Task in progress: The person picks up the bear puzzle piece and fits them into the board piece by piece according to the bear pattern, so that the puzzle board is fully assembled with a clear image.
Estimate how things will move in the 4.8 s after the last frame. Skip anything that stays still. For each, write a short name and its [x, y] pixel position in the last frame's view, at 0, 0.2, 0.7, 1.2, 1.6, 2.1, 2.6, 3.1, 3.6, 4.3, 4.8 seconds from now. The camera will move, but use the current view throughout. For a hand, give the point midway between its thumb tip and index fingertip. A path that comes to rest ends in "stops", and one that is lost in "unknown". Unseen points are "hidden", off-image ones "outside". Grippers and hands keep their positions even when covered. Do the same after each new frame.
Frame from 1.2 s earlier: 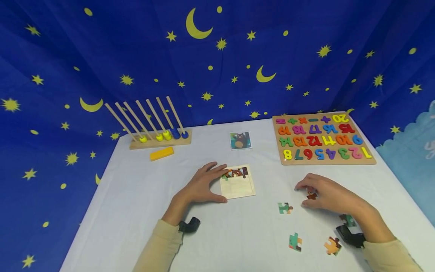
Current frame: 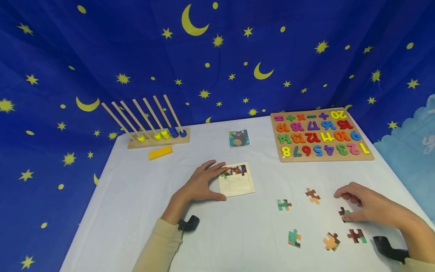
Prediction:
half green, half brown puzzle piece: [345, 214] [345, 214] [346, 215] [345, 213] [345, 201] [340, 200] [340, 199] [333, 190] [323, 184] [330, 191] [324, 187]
right hand: [336, 207] [336, 207] [338, 214] [337, 210] [338, 200] [335, 198] [334, 203] [329, 192] [317, 187] [324, 194] [321, 190]

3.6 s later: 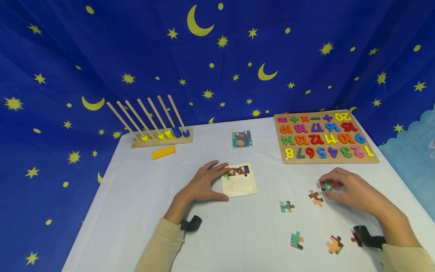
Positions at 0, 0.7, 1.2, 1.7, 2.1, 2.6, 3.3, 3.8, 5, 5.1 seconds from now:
half green, half brown puzzle piece: [326, 186] [333, 193] [327, 189] [324, 184] [321, 183] [316, 180] [322, 190] [328, 190] stops
right hand: [321, 189] [327, 196] [324, 192] [320, 187] [318, 185] [316, 181] [320, 192] [324, 192] [311, 197] [311, 196]

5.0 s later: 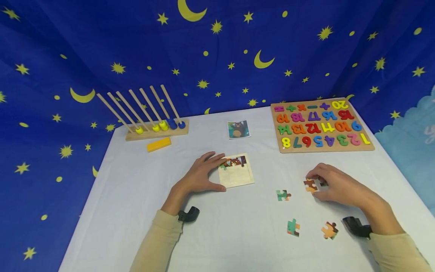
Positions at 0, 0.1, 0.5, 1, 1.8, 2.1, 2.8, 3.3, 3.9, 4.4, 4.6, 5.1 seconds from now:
brown and tan bear-belly puzzle piece: [311, 184] [310, 183] [305, 181] [297, 178] hidden hidden hidden hidden [296, 179] stops
mostly green puzzle piece with brown tab: [283, 195] [283, 195] [283, 195] [283, 195] [283, 195] [282, 194] [266, 181] [248, 177] [234, 173] [229, 171] stops
right hand: [308, 187] [308, 186] [302, 182] [294, 180] [282, 195] [281, 197] [266, 183] [248, 178] [233, 174] [229, 173] stops

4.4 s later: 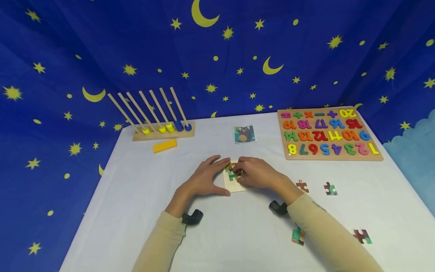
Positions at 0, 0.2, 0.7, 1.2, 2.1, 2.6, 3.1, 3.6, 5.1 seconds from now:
dark brown puzzle piece with green corner: [362, 236] [362, 236] [362, 236] [362, 236] [362, 236] [362, 236] [362, 236] [362, 236] [351, 208]
right hand: [234, 176] [233, 176] [233, 177] [236, 179] [248, 171] [269, 174] [301, 183] [331, 203] [347, 208]

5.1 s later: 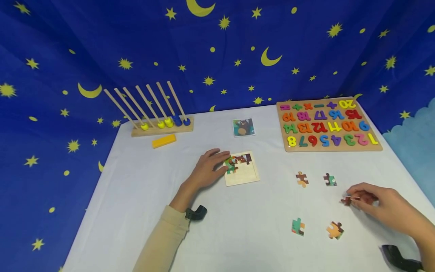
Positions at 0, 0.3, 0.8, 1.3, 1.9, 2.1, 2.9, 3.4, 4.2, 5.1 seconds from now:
brown and tan bear-belly puzzle piece: [302, 179] [302, 179] [302, 179] [302, 179] [302, 179] [302, 179] [303, 181] [301, 178] [275, 169] [247, 168]
dark brown puzzle piece with green corner: [350, 199] [339, 189] [318, 178] [297, 171] [287, 172] stops
right hand: [347, 199] [338, 188] [316, 176] [296, 168] [288, 172] [289, 173] [303, 182] [300, 179] [275, 169] [246, 167]

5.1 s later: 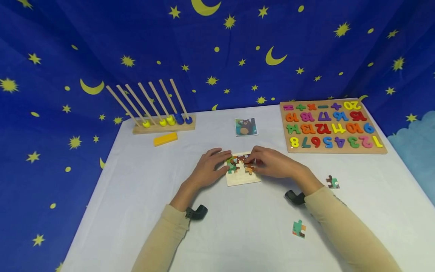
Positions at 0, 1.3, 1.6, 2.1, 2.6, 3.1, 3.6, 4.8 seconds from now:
brown and tan bear-belly puzzle piece: [249, 168] [240, 168] stops
right hand: [248, 167] [239, 168] [239, 168] [239, 168] [241, 168] [243, 172] [254, 158] [286, 175]

